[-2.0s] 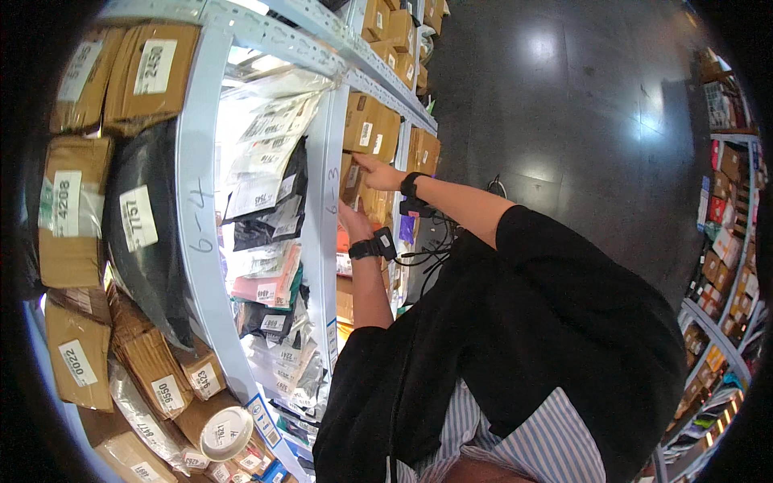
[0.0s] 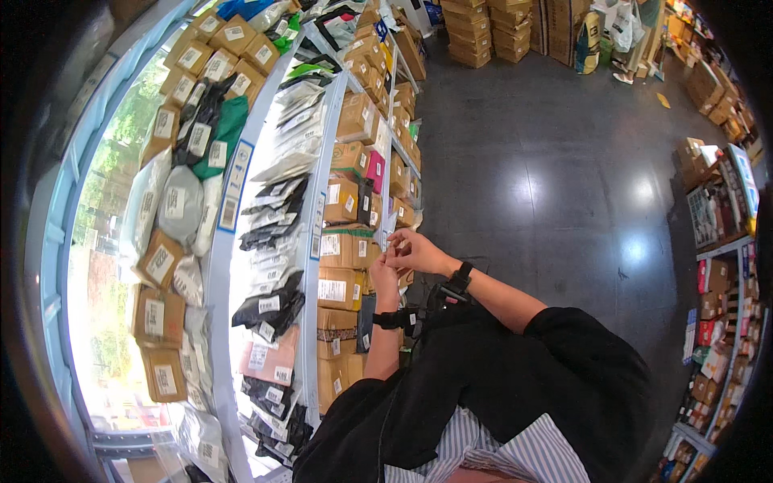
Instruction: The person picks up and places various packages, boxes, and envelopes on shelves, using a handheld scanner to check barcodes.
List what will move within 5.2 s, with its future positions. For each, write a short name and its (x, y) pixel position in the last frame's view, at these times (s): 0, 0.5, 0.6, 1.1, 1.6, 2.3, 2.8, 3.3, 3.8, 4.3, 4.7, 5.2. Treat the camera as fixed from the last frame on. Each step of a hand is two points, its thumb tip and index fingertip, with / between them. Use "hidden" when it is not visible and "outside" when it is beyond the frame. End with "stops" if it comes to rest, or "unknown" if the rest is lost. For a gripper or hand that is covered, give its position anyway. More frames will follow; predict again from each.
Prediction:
left hand: (389, 252)/(399, 251) (371, 165)/(378, 161) (368, 151)/(374, 146) (390, 92)/(396, 90) (397, 34)/(402, 36) (382, 11)/(386, 13) (361, 34)/(364, 42) (368, 40)/(365, 46) (367, 23)/(364, 27) (369, 26)/(367, 34) (396, 29)/(396, 35) (407, 37)/(408, 40)
right hand: (391, 269)/(391, 247) (367, 163)/(368, 158) (363, 146)/(364, 144) (389, 80)/(390, 82) (399, 28)/(399, 31) (387, 7)/(386, 9) (373, 20)/(372, 21) (366, 18)/(369, 20) (369, 6)/(369, 8) (374, 16)/(376, 18) (392, 28)/(394, 31) (386, 21)/(388, 22)

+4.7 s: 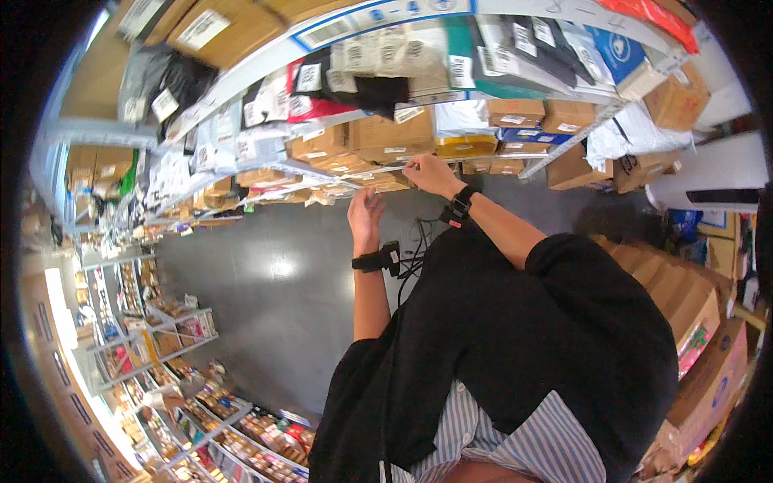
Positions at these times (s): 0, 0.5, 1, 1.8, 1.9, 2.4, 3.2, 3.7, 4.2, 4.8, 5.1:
left hand: (361, 192)/(367, 186) (357, 213)/(363, 210) (379, 209)/(385, 206) (377, 207)/(383, 203) (374, 209)/(381, 205) (372, 223)/(378, 220) (389, 191)/(396, 188) (446, 150)/(454, 147) (494, 107)/(480, 102) (466, 171)/(472, 166) (404, 226)/(412, 220)
right hand: (407, 170)/(413, 171) (500, 134)/(511, 136) (548, 111)/(587, 104) (552, 121)/(591, 109) (551, 116)/(591, 105) (542, 117)/(573, 105) (557, 140)/(574, 108) (568, 140)/(579, 106) (574, 138)/(584, 106) (577, 149)/(588, 119) (566, 154)/(587, 130)

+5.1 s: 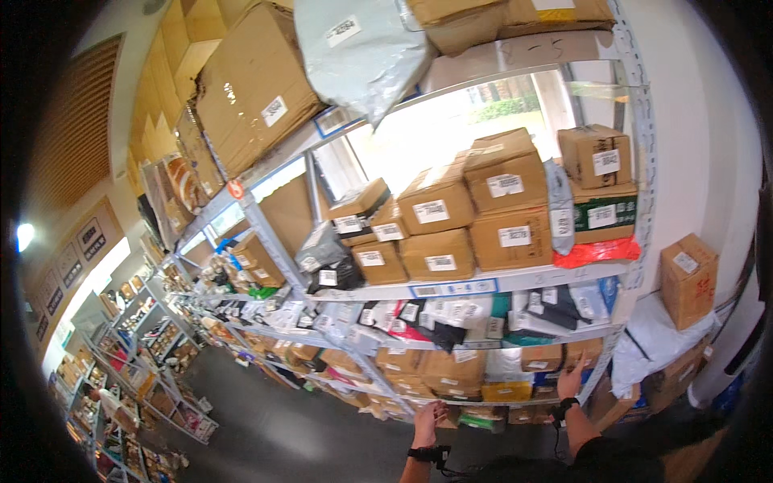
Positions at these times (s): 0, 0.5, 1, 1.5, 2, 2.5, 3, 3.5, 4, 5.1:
left hand: (434, 402)/(441, 401) (344, 431)/(351, 430) (293, 460)/(299, 458) (263, 449)/(269, 448) (244, 453)/(247, 452) (214, 429)/(216, 428) (196, 400)/(199, 399) (182, 394)/(184, 393) (181, 373)/(182, 372) (172, 348)/(174, 349)
right hand: (567, 374)/(584, 354) (450, 402)/(455, 396) (382, 401)/(383, 398) (324, 387)/(324, 389) (257, 413)/(257, 416) (238, 391)/(238, 394) (211, 369)/(210, 371) (196, 375)/(195, 377) (189, 351)/(188, 352) (181, 341)/(181, 343)

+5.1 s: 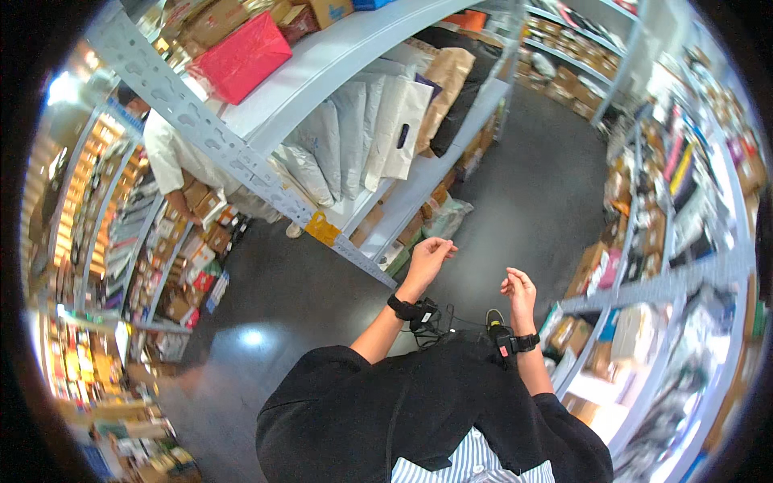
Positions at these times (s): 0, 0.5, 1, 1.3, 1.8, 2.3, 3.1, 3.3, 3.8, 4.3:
left hand: (449, 241)/(453, 247) (460, 207)/(464, 207) (499, 137)/(501, 137) (535, 104)/(535, 104) (535, 43)/(537, 45) (549, 16)/(551, 18) (518, 9)/(520, 11) (506, 4)/(507, 5) (475, 0)/(476, 1) outside
right hand: (513, 274)/(508, 270) (491, 174)/(484, 176) (510, 120)/(503, 124) (534, 73)/(525, 72) (549, 37)/(544, 35) (591, 27)/(589, 27) (531, 5)/(529, 5) (517, 3)/(516, 5) outside/(487, 1) outside

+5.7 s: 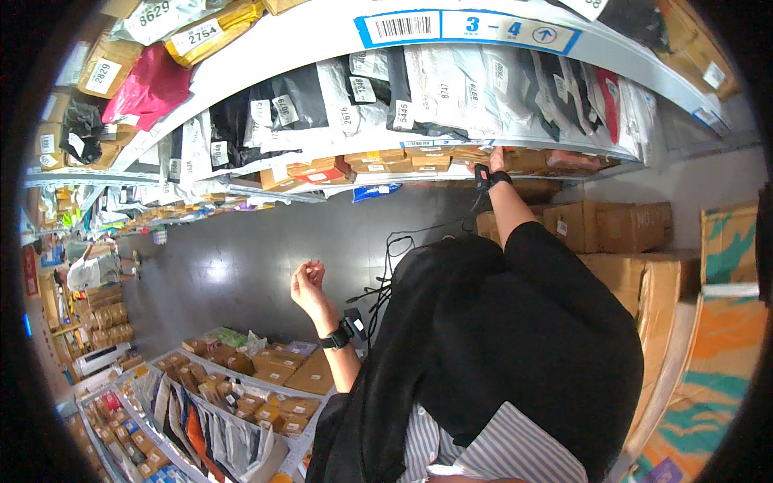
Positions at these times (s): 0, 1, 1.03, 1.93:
brown cardboard box with red-printed tape: (519, 159) (486, 174) (486, 176) (346, 212)
left hand: (301, 267)/(310, 263) (270, 308)/(277, 303) (270, 308)/(276, 304) (335, 235)/(328, 216)
right hand: (499, 138)/(475, 145) (493, 182)/(480, 178) (491, 186)/(476, 182) (361, 218)/(365, 215)

